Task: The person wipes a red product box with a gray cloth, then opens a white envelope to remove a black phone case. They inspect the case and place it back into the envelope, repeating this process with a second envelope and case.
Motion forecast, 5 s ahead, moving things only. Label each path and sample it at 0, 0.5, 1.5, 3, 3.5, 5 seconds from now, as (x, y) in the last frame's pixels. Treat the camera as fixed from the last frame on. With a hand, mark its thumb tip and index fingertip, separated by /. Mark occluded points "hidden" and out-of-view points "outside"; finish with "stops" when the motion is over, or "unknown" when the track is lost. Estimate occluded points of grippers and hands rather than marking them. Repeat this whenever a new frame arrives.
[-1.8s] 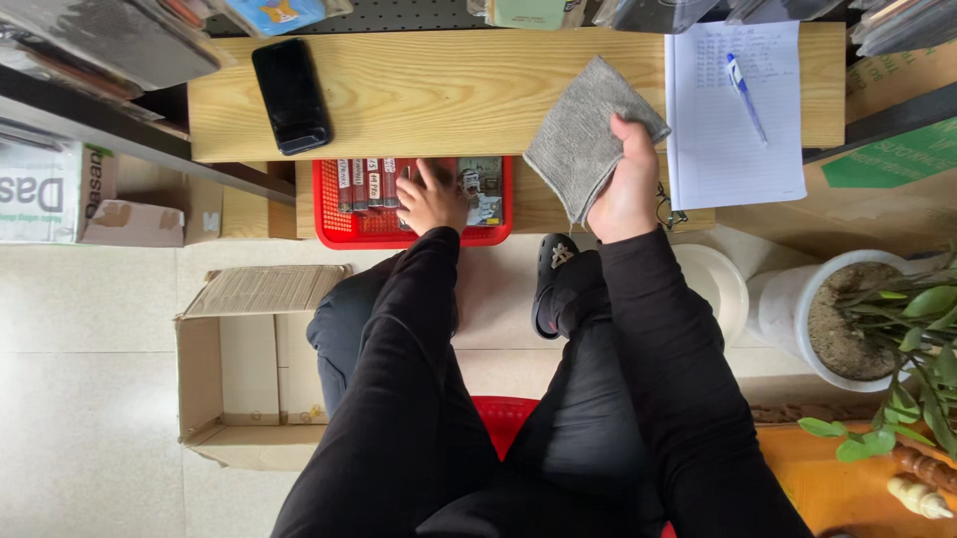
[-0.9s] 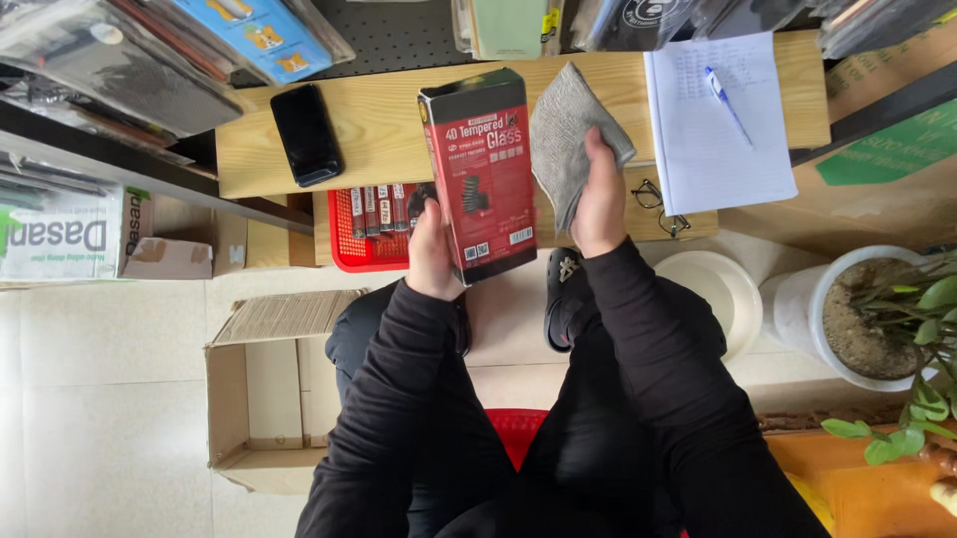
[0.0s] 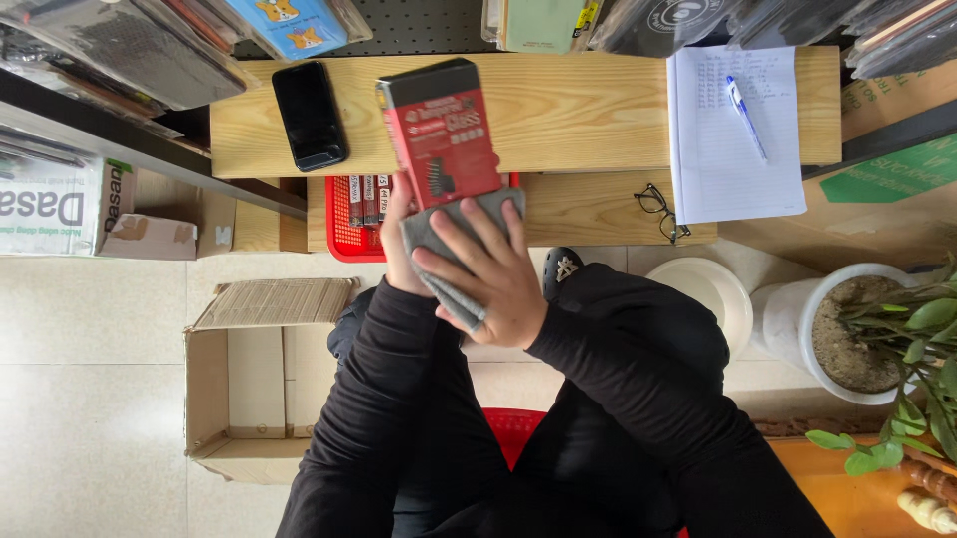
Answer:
gray cloth: (449, 247) (571, 171) (439, 276) (610, 174) (566, 241) (466, 245)
red product box: (446, 152) (464, 192) (402, 163) (552, 233) (521, 216) (370, 168)
left hand: (396, 179)/(483, 163) (421, 176)/(467, 170) (352, 169)/(413, 131) (522, 288)/(547, 213) (517, 269)/(520, 195) (339, 179)/(356, 140)
right hand: (434, 320)/(412, 263) (608, 187)/(593, 153) (419, 345)/(395, 292) (628, 192)/(571, 164) (581, 292)/(535, 212) (488, 290)/(450, 238)

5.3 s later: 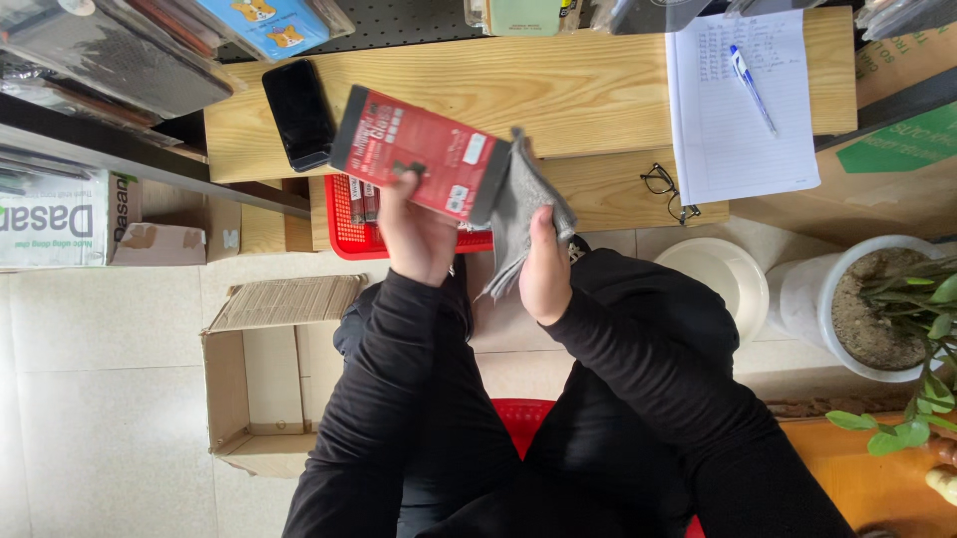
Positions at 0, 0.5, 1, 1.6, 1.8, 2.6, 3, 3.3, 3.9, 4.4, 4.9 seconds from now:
gray cloth: (520, 206) (494, 223) (537, 211) (472, 255) (486, 229) (482, 243) (518, 178) (570, 149) (482, 242) (492, 236) (527, 204)
red product box: (422, 157) (405, 146) (425, 157) (427, 164) (457, 182) (426, 173) (475, 208) (503, 220) (418, 175) (380, 158) (419, 181)
left hand: (408, 169)/(414, 150) (425, 182)/(418, 154) (452, 194)/(428, 163) (415, 164)/(447, 160) (430, 186)/(450, 181) (410, 160)/(436, 159) (463, 189)/(469, 185) (496, 214)/(501, 200) (406, 161)/(428, 158) (330, 174)/(369, 124) (414, 169)/(405, 143)
right hand: (542, 223)/(543, 206) (511, 260)/(519, 202) (529, 231)/(523, 193) (500, 326)/(450, 255) (510, 295)/(462, 223) (488, 293)/(460, 224) (522, 219)/(510, 156) (575, 185)/(552, 113) (479, 290)/(461, 218) (518, 243)/(479, 207) (544, 242)/(494, 185)

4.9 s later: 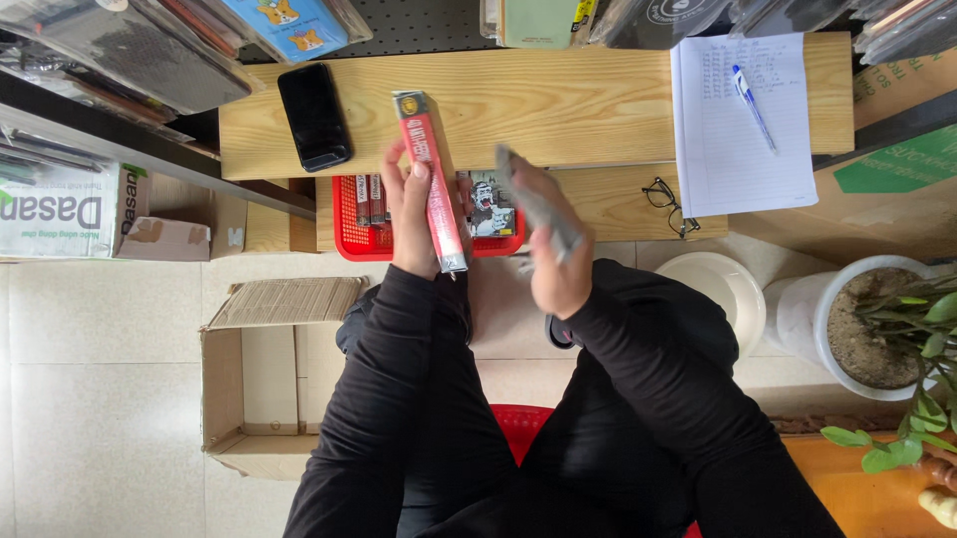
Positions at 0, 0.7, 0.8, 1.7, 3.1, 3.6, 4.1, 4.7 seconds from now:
gray cloth: (538, 206) (518, 184) (532, 179) (516, 270) (502, 238) (504, 233) (501, 199) (437, 297)
red product box: (431, 182) (506, 248) (513, 241) (404, 157) (409, 178) (373, 175) (499, 273) (417, 191)
left hand: (427, 170)/(418, 146) (494, 200)/(484, 172) (501, 203)/(490, 177) (375, 150)/(406, 150) (365, 176)/(410, 132) (326, 167)/(370, 139) (483, 205)/(499, 178) (371, 177)/(409, 137)
right hand: (555, 243)/(507, 187) (507, 224)/(503, 170) (528, 213)/(517, 159) (576, 219)/(511, 220) (520, 250)/(512, 214) (553, 204)/(541, 203) (510, 274)/(482, 186) (435, 379)/(401, 310)

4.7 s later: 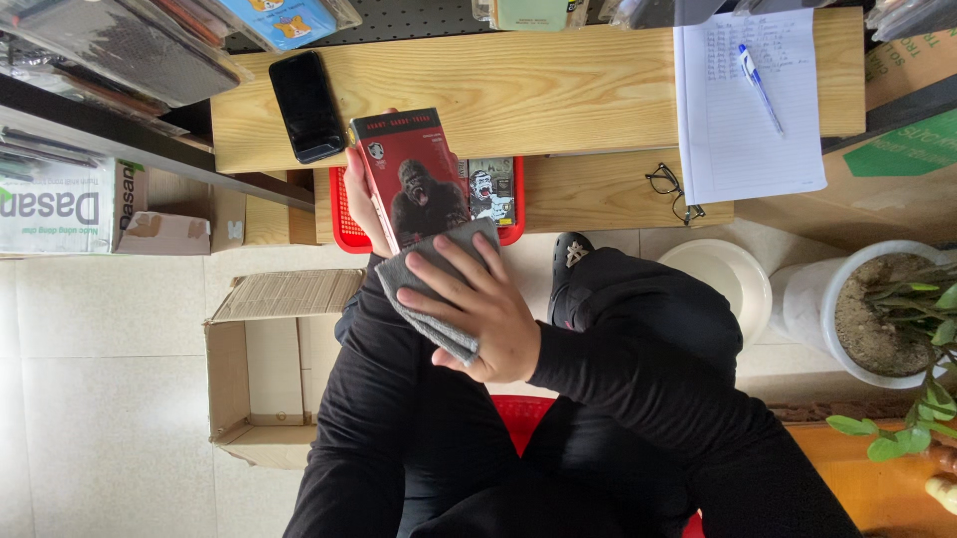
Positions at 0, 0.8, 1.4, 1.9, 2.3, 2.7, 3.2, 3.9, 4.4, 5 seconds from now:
gray cloth: (431, 291) (499, 192) (449, 279) (490, 213) (545, 145) (616, 120) (601, 122) (619, 116) stops
red product box: (411, 182) (493, 268) (417, 180) (479, 262) (516, 259) (470, 224) (464, 220) (467, 220) (469, 197) (471, 159)
left hand: (364, 168)/(402, 127) (478, 192)/(499, 168) (382, 152)/(418, 133) (468, 183)/(486, 147) (510, 204)/(538, 167) (420, 169)/(459, 135) (407, 170)/(450, 136) (413, 168)/(456, 134) (424, 166)/(446, 136) (514, 203)/(431, 126)
right hand: (430, 374)/(395, 305) (498, 242)/(488, 164) (459, 349)/(428, 271) (482, 262)/(476, 186) (573, 145)/(550, 111) (683, 99)/(631, 90) (613, 110)/(625, 106) (570, 145)/(575, 117) (500, 173)/(486, 158) (494, 218)/(505, 192)

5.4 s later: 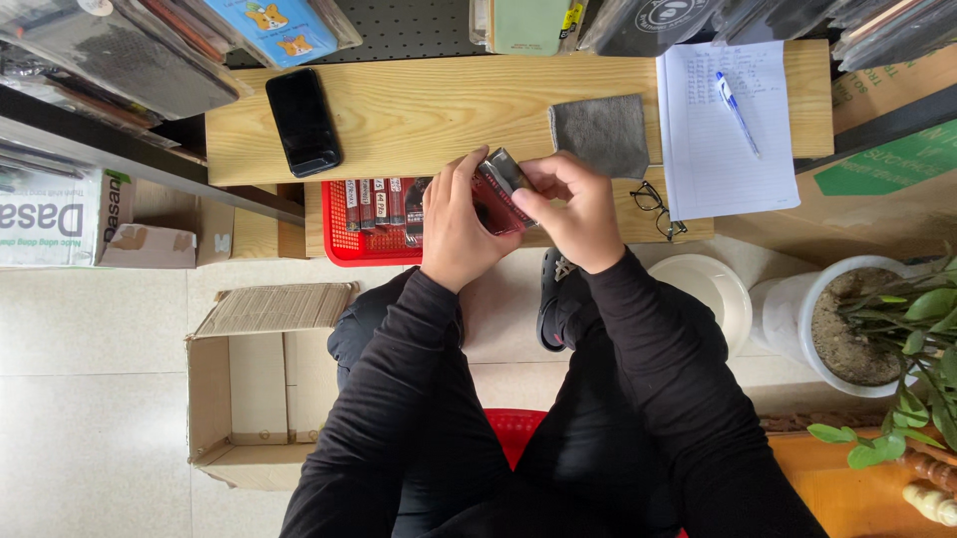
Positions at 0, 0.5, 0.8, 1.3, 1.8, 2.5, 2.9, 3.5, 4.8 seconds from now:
red product box: (502, 194) (514, 194) (511, 191) (480, 177) (473, 177) (498, 156) (483, 162) (480, 159) (399, 120)
left hand: (515, 237)/(485, 156) (533, 243)/(487, 154) (529, 246)/(504, 169) (500, 218)/(442, 133) (502, 203)/(426, 142) (441, 172)/(456, 173) (455, 172)/(432, 169) (450, 142)/(428, 160) (365, 157)/(382, 171)
right hand: (513, 199)/(520, 175) (560, 164)/(553, 138) (543, 176)/(544, 151) (517, 215)/(514, 206) (496, 211)/(514, 200) (575, 156)/(590, 148) (564, 149)/(563, 121) (564, 142)/(553, 144) (629, 112)/(640, 109)

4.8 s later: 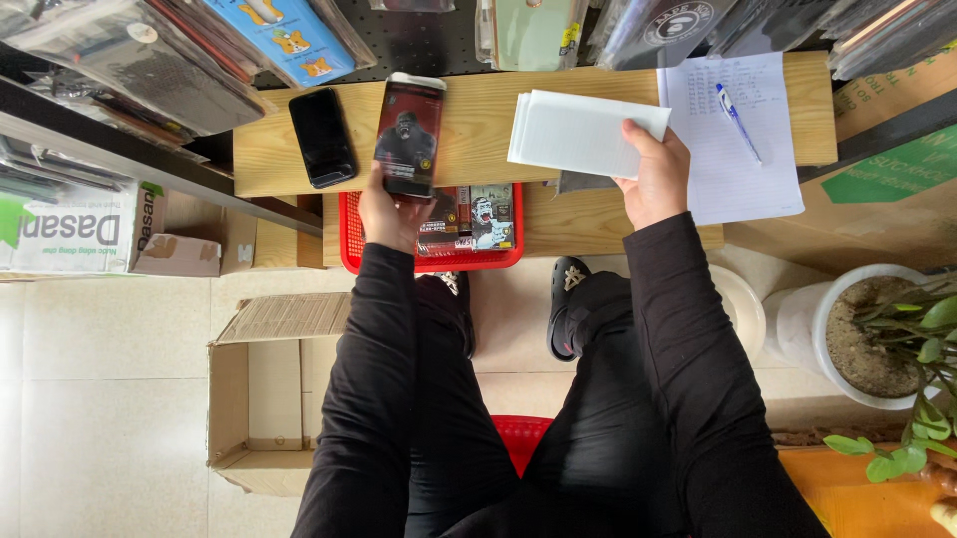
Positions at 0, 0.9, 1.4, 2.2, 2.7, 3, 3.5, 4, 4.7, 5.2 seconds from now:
stack of white envelopes: (586, 134) (561, 158) (548, 148) (477, 127) (480, 126) (481, 109) (487, 139) (487, 131) (469, 131) (469, 131)
single white envelope: hidden hidden hidden hidden hidden hidden hidden hidden (520, 148) (448, 182)
left hand: (376, 172)/(392, 184) (392, 179)/(393, 196) (447, 172)/(464, 190) (522, 160)/(461, 122) (531, 163)/(460, 117) (531, 169)/(464, 122) (535, 222)/(485, 143) (527, 209)/(487, 142) (505, 204)/(471, 157) (457, 163)/(466, 149)
right hand: (623, 125)/(635, 122) (588, 145)/(603, 135) (571, 149)/(590, 133) (512, 164)/(517, 115) (503, 162)/(517, 139) (506, 161)/(522, 146) (505, 169)/(519, 174) (508, 170)/(531, 148) (534, 174)/(538, 170) (487, 227)/(506, 210)

